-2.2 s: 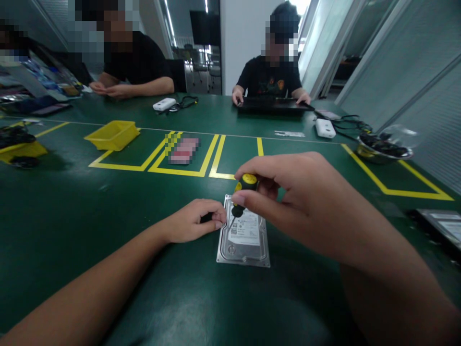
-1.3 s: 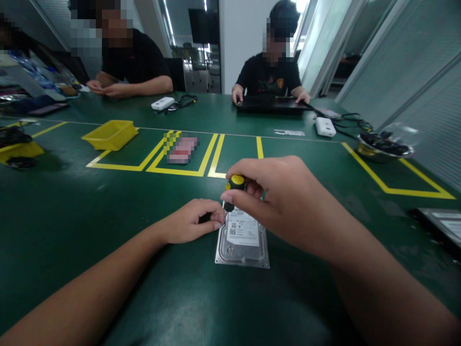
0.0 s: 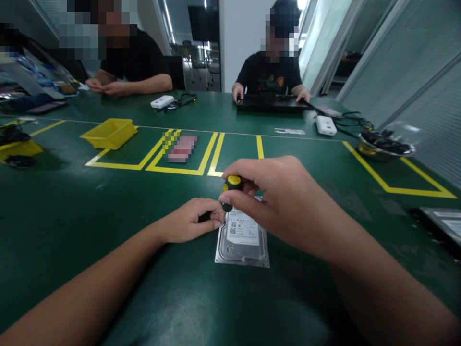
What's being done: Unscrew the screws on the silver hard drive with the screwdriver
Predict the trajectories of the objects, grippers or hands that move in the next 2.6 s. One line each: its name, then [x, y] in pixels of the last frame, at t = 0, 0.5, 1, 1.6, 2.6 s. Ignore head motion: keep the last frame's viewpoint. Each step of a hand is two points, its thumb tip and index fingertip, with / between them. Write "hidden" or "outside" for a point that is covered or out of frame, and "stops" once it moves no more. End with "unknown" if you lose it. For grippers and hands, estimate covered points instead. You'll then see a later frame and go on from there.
yellow and black screwdriver: [230, 195] [225, 194] [219, 195] [213, 199] [220, 195]
right hand: [226, 192]/[227, 189] [219, 195]/[221, 187] [213, 199]/[216, 192] [204, 210]/[201, 189] [210, 195]/[216, 193]

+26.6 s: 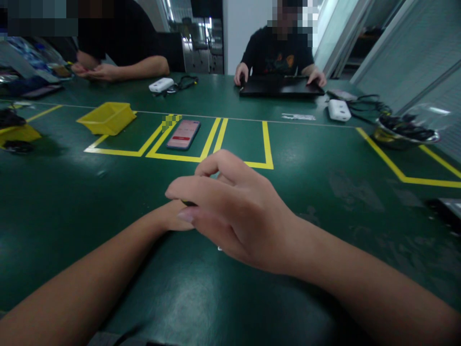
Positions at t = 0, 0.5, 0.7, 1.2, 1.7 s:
yellow and black screwdriver: [192, 206] [196, 194] [203, 193] [217, 188] [220, 190]
right hand: [190, 213]/[171, 193] [204, 203]/[175, 181] [211, 194]/[184, 178] [211, 184]/[207, 178] [222, 174]/[209, 180]

